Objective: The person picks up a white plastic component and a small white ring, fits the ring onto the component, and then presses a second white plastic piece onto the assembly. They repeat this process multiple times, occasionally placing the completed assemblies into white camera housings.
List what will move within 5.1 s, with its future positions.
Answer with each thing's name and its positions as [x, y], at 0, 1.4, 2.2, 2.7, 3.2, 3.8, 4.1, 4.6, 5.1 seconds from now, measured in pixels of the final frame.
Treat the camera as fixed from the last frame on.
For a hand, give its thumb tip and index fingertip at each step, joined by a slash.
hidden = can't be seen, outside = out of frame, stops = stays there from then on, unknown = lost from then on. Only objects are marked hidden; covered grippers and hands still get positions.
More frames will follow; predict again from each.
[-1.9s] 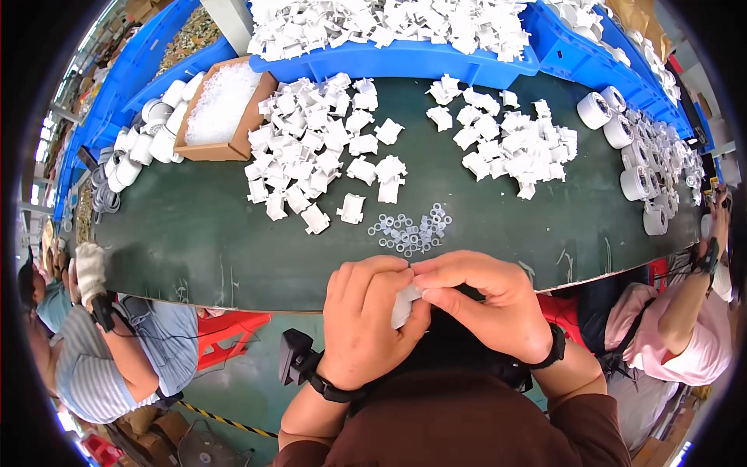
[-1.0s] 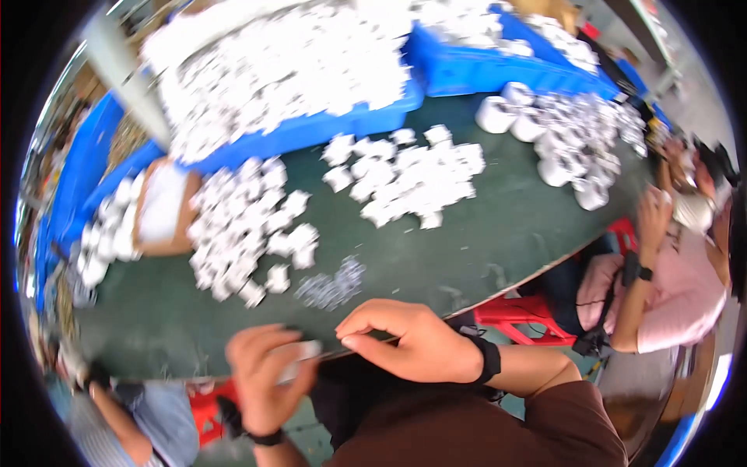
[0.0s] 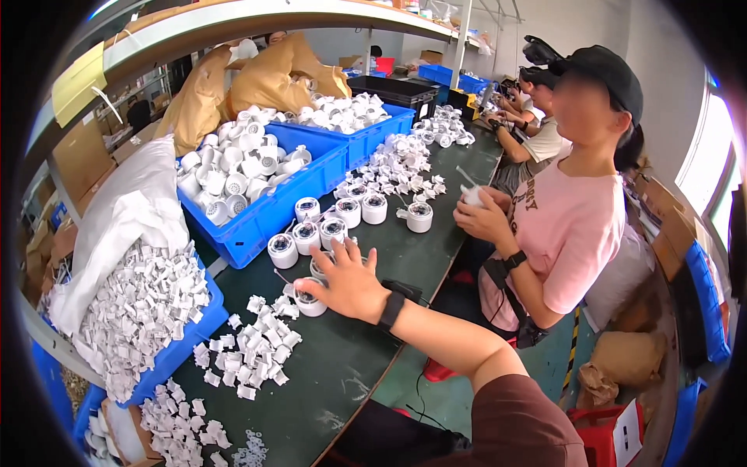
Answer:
white camera housing: [309, 298] outside outside outside outside outside outside outside outside
small white plastic clip: hidden hidden hidden hidden hidden [232, 380] [253, 411] [298, 461] outside
left hand: outside outside/[263, 466] outside/[273, 462] outside/[275, 465] outside outside outside outside outside
right hand: [301, 287]/[317, 247] outside/[271, 459] outside [296, 466]/[289, 464] outside [254, 388]/[242, 384] outside outside/[275, 457] outside

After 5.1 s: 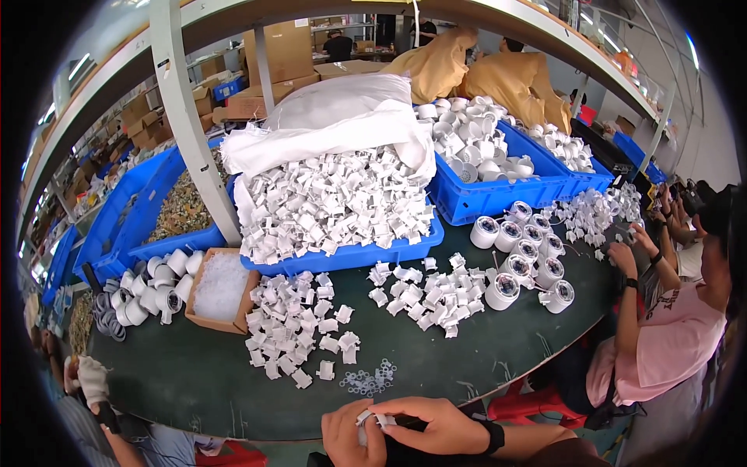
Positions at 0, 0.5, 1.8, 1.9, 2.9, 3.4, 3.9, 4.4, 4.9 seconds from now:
white camera housing: [368, 430] [372, 416] [384, 422] [383, 423] [376, 427] [229, 381] [168, 325] stops
white camera housing: [503, 291] [503, 291] [503, 291] [503, 291] [503, 291] [503, 291] [501, 300] [438, 379] [366, 429]
small white plastic clip: [384, 419] [375, 411] [390, 411] [390, 411] [385, 415] [254, 382] hidden hidden hidden
small translucent ring: hidden hidden [396, 367] [396, 367] [385, 408] hidden hidden hidden hidden
left hand: [371, 419]/[370, 408] [374, 419]/[370, 399] [393, 417]/[379, 406] [394, 416]/[380, 405] [390, 420]/[381, 411] [258, 403]/[235, 377] [348, 419]/[340, 409] [393, 430]/[383, 406] [378, 432]/[361, 408]
right hand: [389, 430]/[373, 407] [381, 423]/[376, 402] [406, 369]/[403, 361] [406, 369]/[403, 362] [398, 410]/[387, 404] [499, 316]/[509, 296] [495, 320]/[501, 288] [433, 404]/[447, 363] [382, 427]/[372, 404]

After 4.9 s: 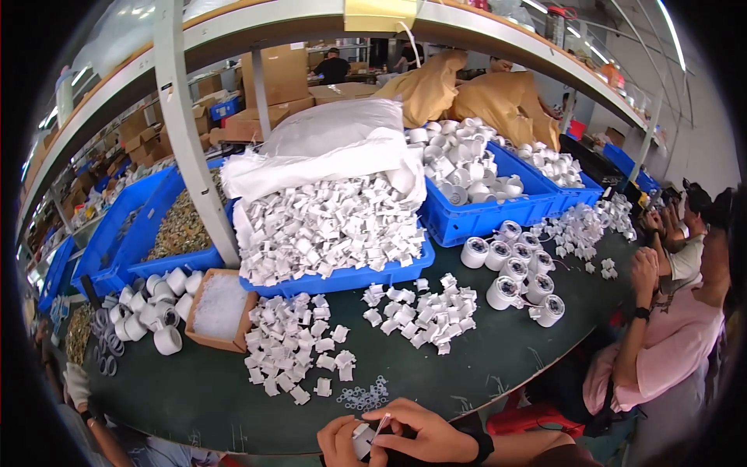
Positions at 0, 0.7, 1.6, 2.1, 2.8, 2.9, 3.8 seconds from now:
left hand: [376, 444]/[360, 421] [366, 436]/[365, 426] [359, 435]/[359, 429] [360, 436]/[358, 431] [367, 437]/[360, 431] [368, 437]/[362, 431] [353, 435]/[355, 429]
right hand: [381, 438]/[371, 416] [379, 433]/[377, 427] [378, 368]/[376, 355] [406, 373]/[403, 363] [384, 324]/[375, 307] [402, 330]/[390, 314] [442, 343]/[434, 330]

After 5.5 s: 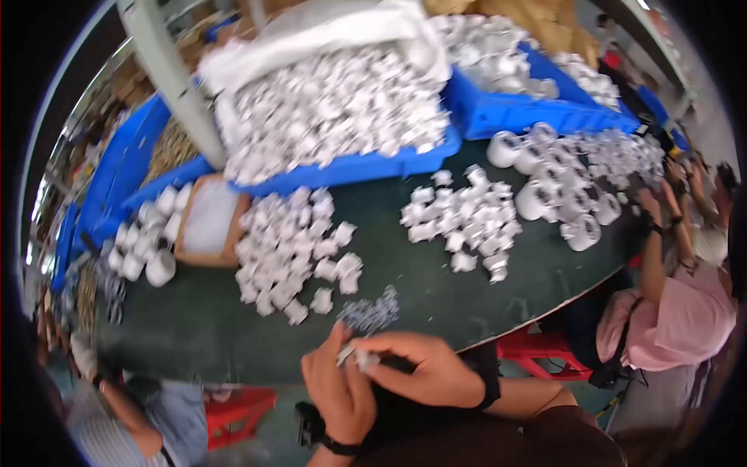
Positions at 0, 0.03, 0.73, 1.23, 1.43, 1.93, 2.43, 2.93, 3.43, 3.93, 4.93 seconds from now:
white camera housing: [353, 362] [352, 362] [330, 369] [346, 372] [343, 372] [342, 370] [341, 371] [338, 372] [244, 348] [146, 305] [146, 305]
white camera housing: [536, 200] [536, 200] [536, 200] [536, 200] [536, 200] [536, 200] [536, 200] [536, 200] [536, 200] [529, 202] [350, 373]
small white plastic clip: [365, 358] [370, 357] [362, 354] [373, 359] [370, 360] [375, 358] [373, 366] [372, 359] [261, 345] hidden hidden
small translucent ring: hidden hidden hidden [384, 290] [382, 289] [399, 294] [372, 359] [371, 355] hidden hidden hidden
left hand: [346, 365]/[337, 333] [353, 361]/[344, 325] [362, 370]/[357, 340] [373, 366]/[371, 344] [371, 366]/[365, 345] [372, 367]/[366, 348] [378, 370]/[367, 354] [375, 365]/[364, 356] [252, 358]/[232, 335] [319, 365]/[295, 337] [367, 386]/[350, 353]
right hand: [371, 371]/[356, 343] [375, 369]/[361, 340] [374, 368]/[364, 345] [414, 296]/[404, 287] [397, 292]/[389, 284] [411, 296]/[406, 289] [388, 365]/[375, 359] [385, 357]/[374, 351] [444, 302]/[441, 296] [519, 218]/[537, 180] [383, 373]/[371, 361]

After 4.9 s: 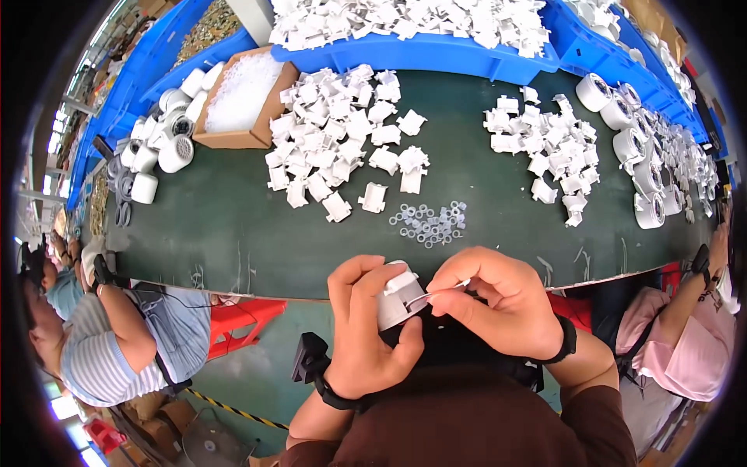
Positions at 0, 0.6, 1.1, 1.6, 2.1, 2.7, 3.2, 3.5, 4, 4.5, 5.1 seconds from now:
white camera housing: [399, 297] [405, 296] [397, 301] [385, 305] [399, 297] [406, 282] [410, 288] [411, 290] [411, 292] [397, 298] [408, 291]
small white plastic clip: hidden hidden [541, 189] [505, 244] [419, 289] [416, 271] [418, 277] [418, 279] [416, 278] [406, 281] [419, 276]
left hand: [410, 315]/[403, 270] [410, 293]/[412, 269] [399, 287]/[401, 278] [374, 290]/[380, 280] [390, 287]/[399, 261] [414, 292]/[414, 250] [421, 293]/[417, 254] [418, 293]/[416, 256] [417, 290]/[413, 258] [411, 291]/[406, 267] [414, 289]/[416, 263]
right hand: [440, 304]/[432, 287] [427, 289]/[421, 284] [485, 253]/[486, 228] [499, 261]/[489, 226] [417, 305]/[407, 264] [426, 290]/[422, 250] [423, 297]/[424, 256] [422, 298]/[425, 263] [418, 298]/[423, 267] [433, 283]/[426, 277] [474, 209]/[471, 197]

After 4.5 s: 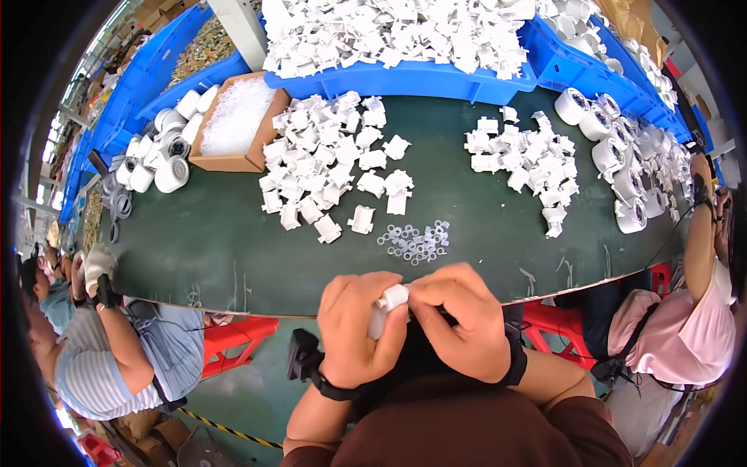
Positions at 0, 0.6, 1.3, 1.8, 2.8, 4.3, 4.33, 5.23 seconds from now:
white camera housing: [386, 311] [395, 302] [379, 309] [369, 317] [147, 195] hidden hidden hidden
white camera housing: [609, 155] [609, 155] [609, 155] [609, 155] [609, 155] [609, 155] [609, 155] [456, 291]
small translucent ring: [444, 225] [445, 221] [403, 293] [399, 293] hidden hidden hidden hidden
left hand: [399, 306]/[394, 283] [403, 304]/[404, 279] [403, 311]/[398, 287] [399, 305]/[392, 296] [313, 279]/[285, 242] [336, 278]/[316, 246] [337, 277]/[317, 245] [428, 340]/[401, 287]
right hand: [420, 298]/[413, 292] [457, 226]/[454, 215] [420, 303]/[408, 294] [412, 293]/[401, 280] [600, 172]/[609, 153] [591, 171]/[590, 130] [587, 170]/[584, 126] [454, 334]/[465, 254]

